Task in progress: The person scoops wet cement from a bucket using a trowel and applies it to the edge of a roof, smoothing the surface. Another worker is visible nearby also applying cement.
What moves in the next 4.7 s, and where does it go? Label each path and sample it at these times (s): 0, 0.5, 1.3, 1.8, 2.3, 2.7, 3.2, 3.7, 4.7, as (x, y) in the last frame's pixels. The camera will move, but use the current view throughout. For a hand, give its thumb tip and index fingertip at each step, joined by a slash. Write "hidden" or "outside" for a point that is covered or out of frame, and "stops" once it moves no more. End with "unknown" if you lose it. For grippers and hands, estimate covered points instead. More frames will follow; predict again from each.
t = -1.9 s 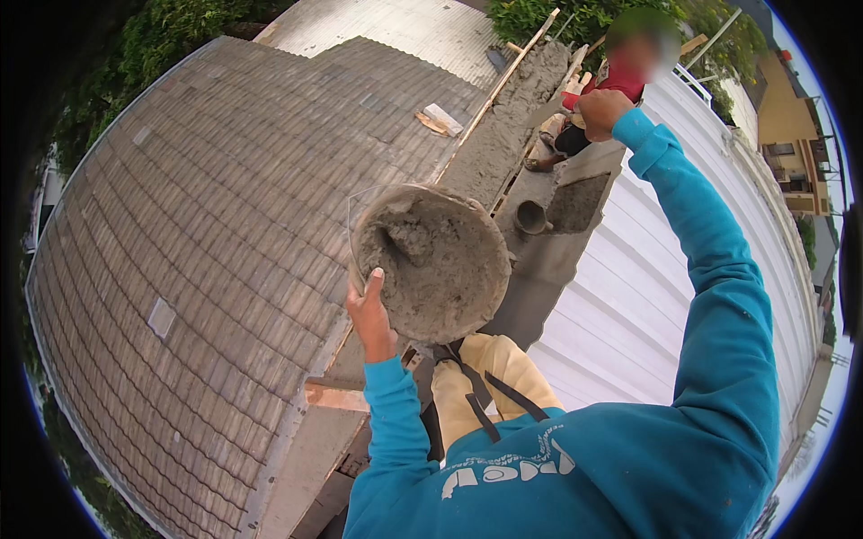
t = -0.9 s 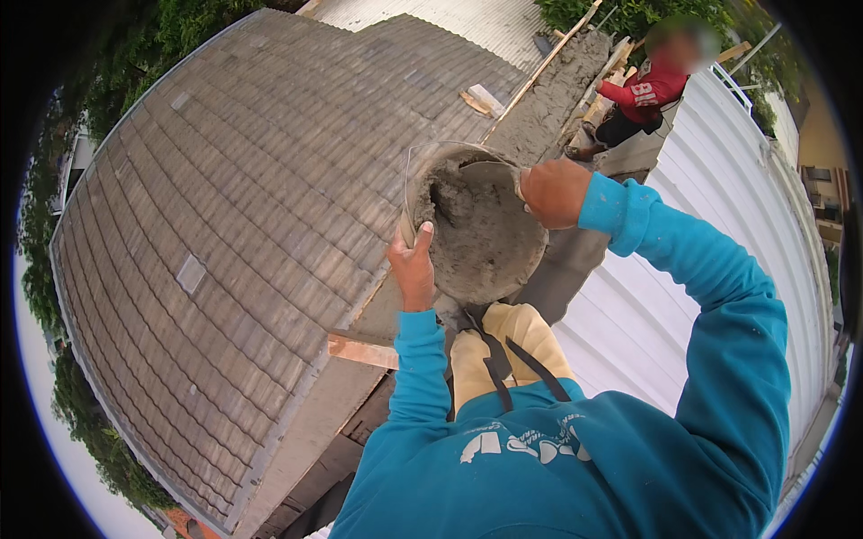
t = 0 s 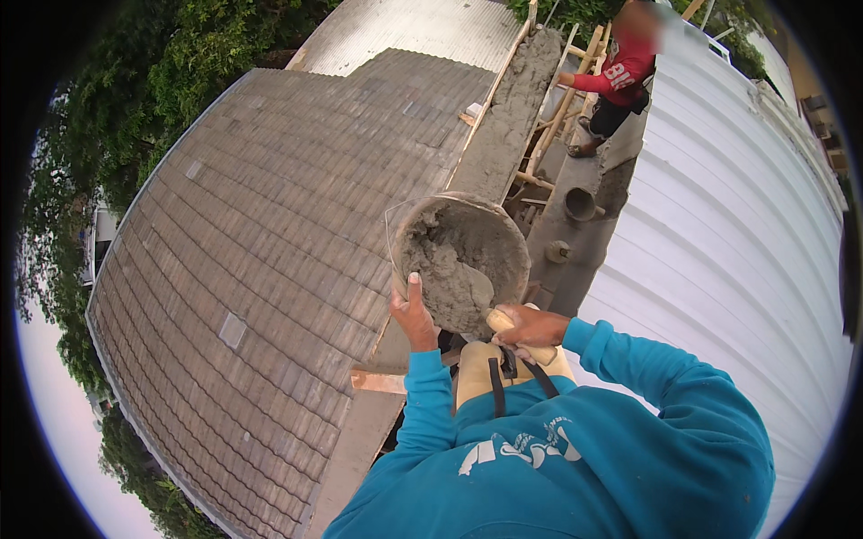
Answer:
wooden-handled trowel: (488, 310) (485, 317) (545, 107) (543, 114) (526, 91) (543, 95) (551, 119) (568, 135) (453, 233)
left hand: (413, 275)/(409, 265) (384, 269)/(392, 259) (396, 265)/(390, 262) (398, 268)/(393, 266) (397, 269)/(391, 266) (398, 269)/(390, 270) (397, 274)/(388, 271) (396, 273)/(390, 269) (402, 256)/(399, 251)
right hand: (495, 342)/(496, 333) (500, 357)/(494, 337) (530, 130)/(547, 128) (574, 149)/(571, 131) (561, 101)/(555, 93) (574, 136)/(575, 118) (567, 134)/(576, 126) (573, 137)/(579, 154) (492, 260)/(480, 245)

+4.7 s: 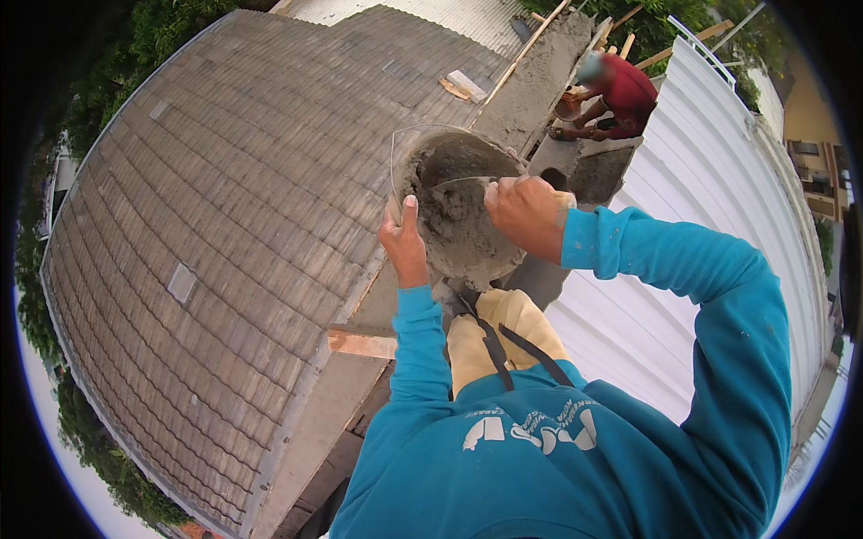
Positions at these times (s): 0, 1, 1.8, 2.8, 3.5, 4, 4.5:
cement bucket with wire handle: (461, 205) (472, 207) (453, 209) (455, 218) stops
wooden-handled trowel: (479, 181) (502, 242) (500, 261) (587, 27) (579, 41) (601, 60) (581, 80)
left hand: (412, 199)/(402, 194) (422, 200)/(410, 187) (388, 208)/(393, 208) (392, 215)/(388, 213) (395, 217)/(390, 211) stops
right hand: (518, 216)/(507, 198) (515, 270)/(518, 247) (514, 297)/(515, 278) (572, 31)/(589, 36) (575, 43)/(575, 48) (599, 72)/(605, 72) (591, 87)/(586, 93)

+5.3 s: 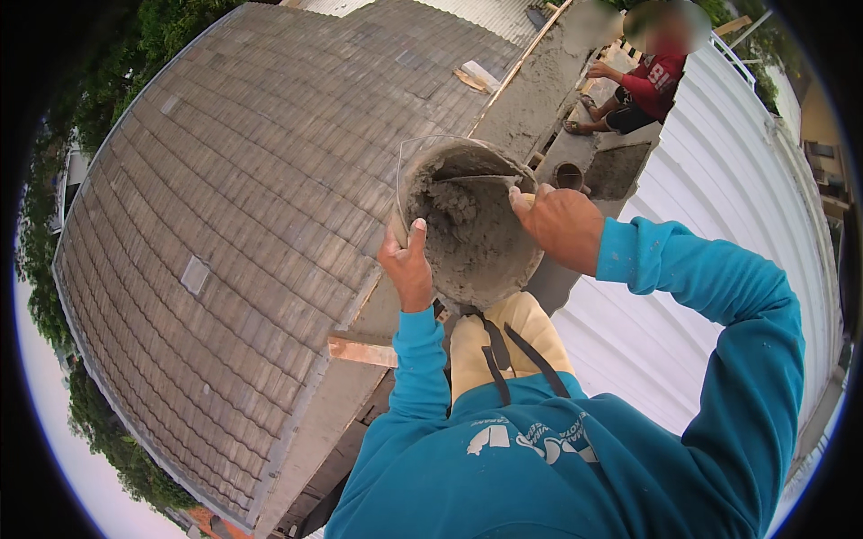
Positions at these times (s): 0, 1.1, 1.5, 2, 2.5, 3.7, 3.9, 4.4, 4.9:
cement bucket with wire handle: (471, 222) (489, 228) (496, 237) (509, 246) (509, 252) (470, 238) stops
wooden-handled trowel: (496, 182) (538, 254) (550, 239) (570, 210) (551, 250) (576, 229) (618, 142) (599, 36) (647, 49)
left hand: (424, 219)/(407, 205) (444, 226)/(430, 211) (458, 236)/(436, 211) (470, 251)/(445, 225) (472, 260)/(448, 237) (415, 255)/(402, 233) (425, 263)/(407, 241) (432, 272)/(404, 256) (423, 278)/(394, 265)
right hand: (551, 224)/(528, 196) (570, 282)/(570, 264) (599, 261)/(589, 237) (631, 216)/(598, 202) (586, 262)/(570, 241) (603, 261)/(586, 225) (639, 172)/(620, 146) (611, 34)/(602, 37) (662, 81)/(662, 63)

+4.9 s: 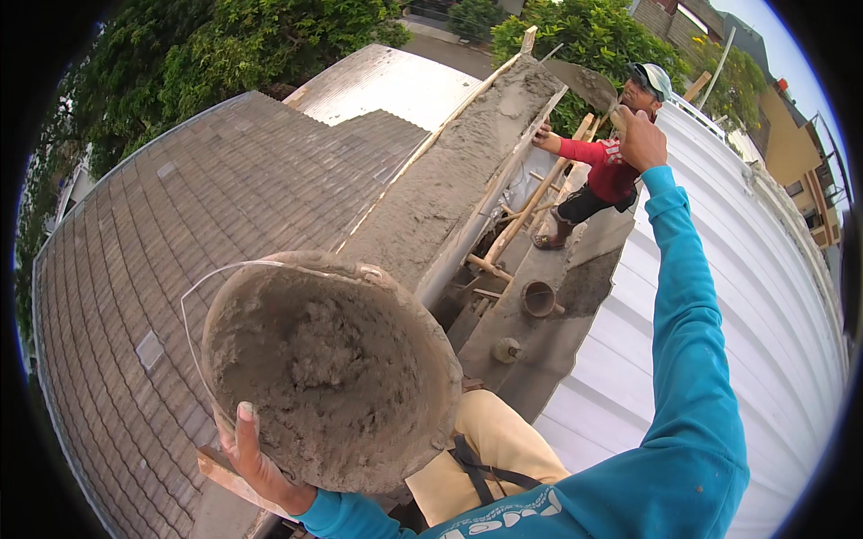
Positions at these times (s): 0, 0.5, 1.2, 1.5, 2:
wooden-handled trowel: (600, 97) (580, 74) (576, 60) (572, 82) (544, 100)
right hand: (624, 134)/(620, 111) (599, 90)/(598, 88) (598, 78)/(598, 75) (594, 112)/(591, 102) (570, 121)/(571, 113)

